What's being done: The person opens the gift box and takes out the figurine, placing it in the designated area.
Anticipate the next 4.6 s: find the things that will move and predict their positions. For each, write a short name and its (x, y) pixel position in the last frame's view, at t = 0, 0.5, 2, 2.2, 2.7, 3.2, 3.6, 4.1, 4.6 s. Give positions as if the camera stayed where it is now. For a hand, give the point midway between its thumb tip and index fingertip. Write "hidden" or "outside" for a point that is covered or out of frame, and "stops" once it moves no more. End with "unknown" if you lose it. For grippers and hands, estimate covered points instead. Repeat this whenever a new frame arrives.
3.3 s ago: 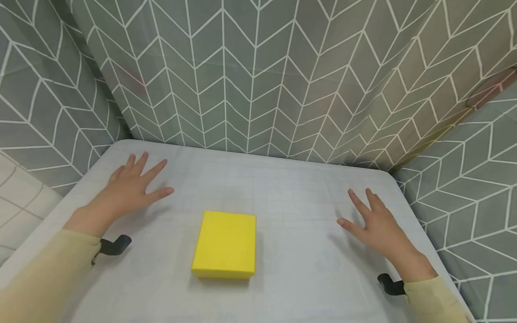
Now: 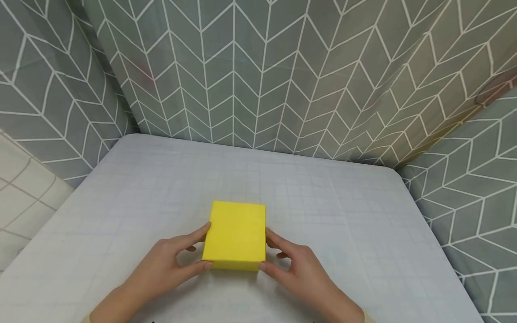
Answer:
yellow box lid: (236, 231) (227, 220) (180, 212) (173, 215) (141, 230) (112, 243) (107, 246) stops
left hand: (207, 247) (196, 236) (134, 226) (136, 234) (102, 253) (70, 265) (67, 263) (62, 269) (61, 267)
right hand: (258, 248) (249, 239) (201, 224) (194, 230) (163, 250) (126, 268) (119, 278) stops

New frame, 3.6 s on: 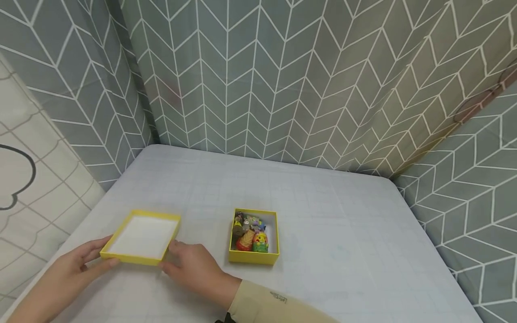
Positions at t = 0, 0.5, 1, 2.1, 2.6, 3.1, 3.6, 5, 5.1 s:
left hand: (110, 251) (104, 256) (103, 256) (198, 228) (231, 231) (238, 232) stops
right hand: (157, 262) (154, 263) (154, 263) (259, 234) (275, 236) (274, 236) (266, 235) (244, 226) (244, 227)

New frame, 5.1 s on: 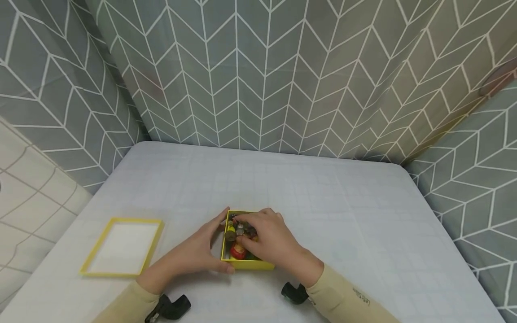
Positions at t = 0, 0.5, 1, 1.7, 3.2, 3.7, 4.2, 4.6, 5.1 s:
tiny grey figurine: (240, 230) (243, 228) (258, 221) (289, 216) (309, 200) stops
right hand: (233, 231) (235, 228) (251, 224) (284, 217) (305, 203) (303, 203) (305, 197) (306, 199) (308, 201)

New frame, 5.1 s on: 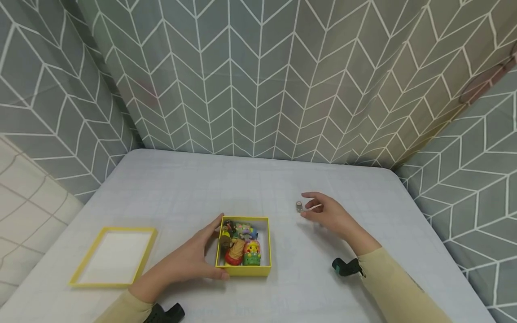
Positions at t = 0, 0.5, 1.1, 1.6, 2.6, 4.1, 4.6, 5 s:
right hand: (301, 205) (286, 212) (260, 225) (247, 231) (243, 238) (241, 239) (241, 240) (237, 246)

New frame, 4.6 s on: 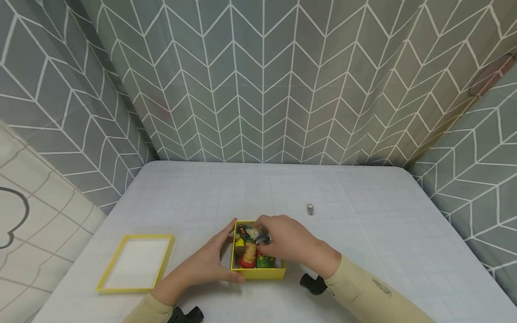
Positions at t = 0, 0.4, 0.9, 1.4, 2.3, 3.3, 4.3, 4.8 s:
white and pale yellow figurine: (254, 233) (252, 239) (253, 239) (256, 233) (298, 216) (329, 208) (333, 207) (333, 206)
right hand: (253, 242) (249, 248) (248, 248) (253, 239) (295, 222) (327, 212) (330, 209) (330, 210)

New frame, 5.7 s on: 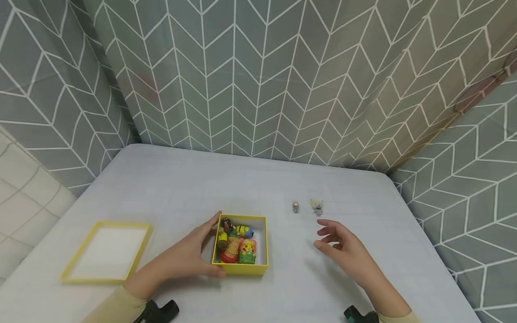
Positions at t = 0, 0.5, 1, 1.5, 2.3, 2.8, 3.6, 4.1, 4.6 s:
yellow minion figurine on a brown base: (223, 239) (223, 239) (223, 239) (223, 239) (226, 235) (226, 232) (228, 231) (231, 228) (256, 221)
right hand: (317, 233) (272, 232) (225, 236) (212, 240) (215, 240) (216, 237) (217, 235) (219, 232) (245, 223)

